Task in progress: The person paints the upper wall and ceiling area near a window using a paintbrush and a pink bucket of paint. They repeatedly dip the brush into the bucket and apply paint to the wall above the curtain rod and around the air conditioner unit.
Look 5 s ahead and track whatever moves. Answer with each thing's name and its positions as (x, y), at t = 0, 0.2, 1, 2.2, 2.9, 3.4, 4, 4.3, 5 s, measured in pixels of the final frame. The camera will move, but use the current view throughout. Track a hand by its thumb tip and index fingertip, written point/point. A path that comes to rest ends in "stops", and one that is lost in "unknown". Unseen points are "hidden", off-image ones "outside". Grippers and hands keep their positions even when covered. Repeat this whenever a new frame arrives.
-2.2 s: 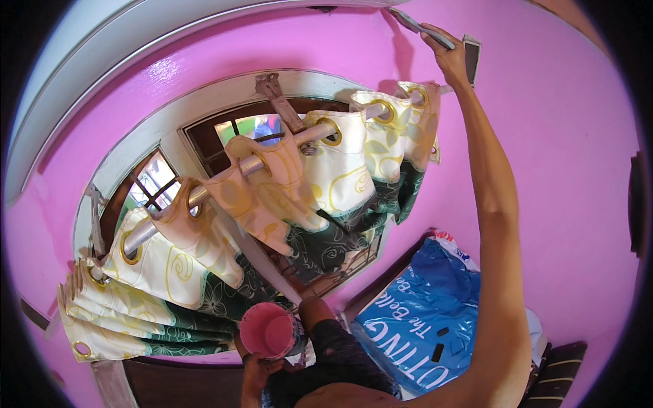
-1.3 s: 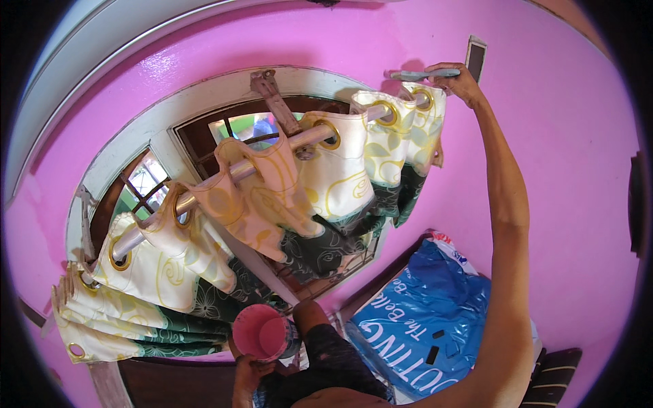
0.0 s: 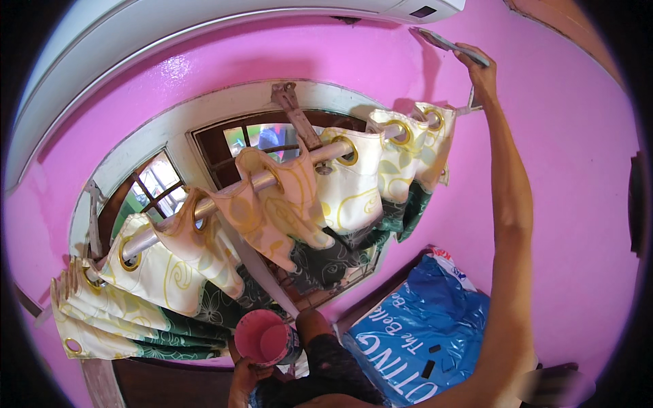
paintbrush with pale handle: (449, 46) (441, 78) (425, 70) (477, 219) (303, 337) (276, 351) (278, 348) (276, 357) (284, 355)
small pink paint bucket: (264, 339) (264, 338) (264, 340) (265, 341) (267, 347) (272, 343) (276, 341) (278, 345) (278, 354)
left hand: (252, 357)/(256, 351) (252, 358)/(258, 352) (253, 361)/(260, 355) (257, 362)/(267, 360) (263, 367)/(267, 360) (272, 366)/(262, 354) (272, 363)/(268, 350) (273, 366)/(264, 353) (273, 377)/(258, 365)
right hand: (455, 55)/(455, 46) (450, 85)/(448, 76) (434, 76)/(431, 68) (487, 248)/(490, 233) (321, 331)/(319, 324) (276, 352)/(279, 347) (281, 347)/(282, 344) (276, 355)/(279, 352) (284, 357)/(286, 351)

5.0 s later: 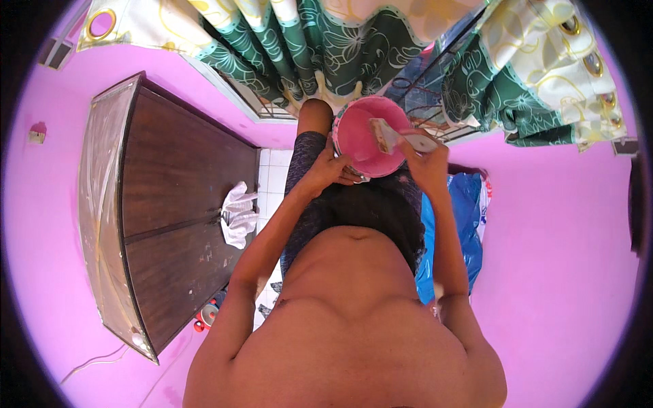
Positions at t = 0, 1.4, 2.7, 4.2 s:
paintbrush with pale handle: (400, 138) (389, 141) (427, 136) hidden
right hand: (400, 140)/(403, 135) (391, 149)/(394, 141) (456, 154)/(445, 142) unknown

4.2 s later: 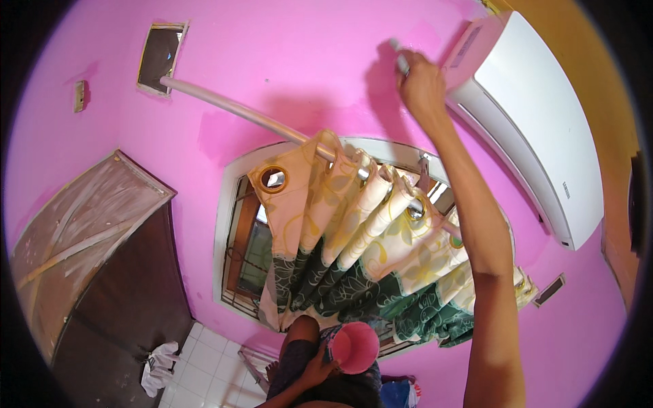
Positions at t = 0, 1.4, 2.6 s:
paintbrush with pale handle: (401, 59) (431, 29) (425, 51)
right hand: (402, 67)/(400, 50) (427, 26)/(432, 25) (418, 43)/(425, 42)

